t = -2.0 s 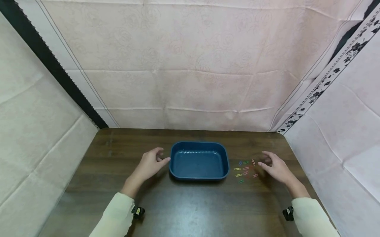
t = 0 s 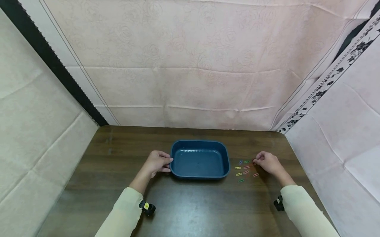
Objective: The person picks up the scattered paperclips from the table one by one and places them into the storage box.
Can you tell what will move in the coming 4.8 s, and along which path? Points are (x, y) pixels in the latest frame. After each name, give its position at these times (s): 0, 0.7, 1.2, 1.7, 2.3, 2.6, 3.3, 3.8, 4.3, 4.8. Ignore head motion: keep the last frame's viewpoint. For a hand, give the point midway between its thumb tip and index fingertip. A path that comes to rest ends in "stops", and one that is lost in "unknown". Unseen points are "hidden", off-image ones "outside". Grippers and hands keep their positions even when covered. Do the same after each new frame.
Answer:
pink paperclip: (255, 162) (254, 162) (252, 160) (250, 158) (245, 154) (241, 152) (230, 148) (219, 148) (205, 149) (196, 151)
right hand: (254, 161) (254, 162) (252, 161) (250, 157) (245, 155) (242, 152) (230, 149) (218, 148) (205, 149) (196, 150)

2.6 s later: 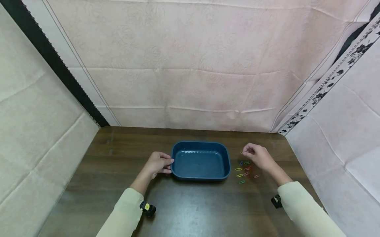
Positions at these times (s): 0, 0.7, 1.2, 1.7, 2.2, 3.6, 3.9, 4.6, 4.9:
pink paperclip: (242, 153) (230, 149) (219, 149) (206, 150) (197, 152) (181, 163) (181, 167) stops
right hand: (242, 153) (230, 150) (219, 149) (206, 150) (197, 151) (180, 161) (180, 165) (179, 168) (179, 168)

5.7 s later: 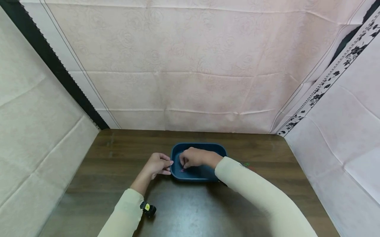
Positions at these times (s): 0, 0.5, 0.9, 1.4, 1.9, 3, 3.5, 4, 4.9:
right hand: (181, 167) (184, 163) (191, 160) (200, 156) (213, 154) (235, 156) (240, 161) (240, 164) (239, 166)

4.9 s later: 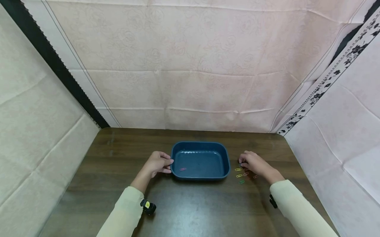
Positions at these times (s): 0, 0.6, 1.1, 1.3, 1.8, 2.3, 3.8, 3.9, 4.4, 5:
blue paperclip: (240, 164) (240, 164) (241, 164) (240, 164) (238, 160) (231, 155) (201, 153) (199, 154) (191, 157) (185, 162)
right hand: (239, 165) (239, 164) (239, 165) (239, 165) (237, 159) (230, 154) (199, 152) (198, 153) (190, 157) (184, 161)

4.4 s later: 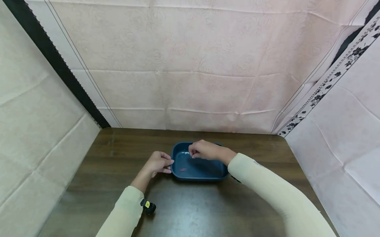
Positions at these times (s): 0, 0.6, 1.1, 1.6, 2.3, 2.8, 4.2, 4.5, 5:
blue paperclip: (192, 157) (186, 162) (184, 165) (183, 165) hidden hidden hidden hidden hidden
right hand: (190, 157) (184, 161) (181, 164) (180, 165) (179, 164) (180, 163) (196, 153) (203, 153) (215, 150)

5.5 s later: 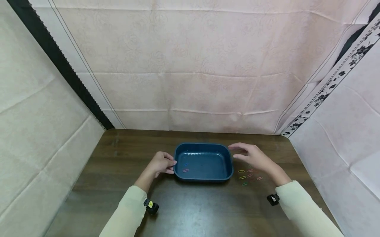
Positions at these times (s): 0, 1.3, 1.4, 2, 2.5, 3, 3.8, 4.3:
green paperclip: (251, 165) (251, 165) (251, 165) (251, 166) (251, 166) (251, 166) (248, 162) (244, 156)
right hand: (230, 152) (250, 163) (251, 164) (250, 165) (250, 165) (249, 166) (248, 161) (243, 157)

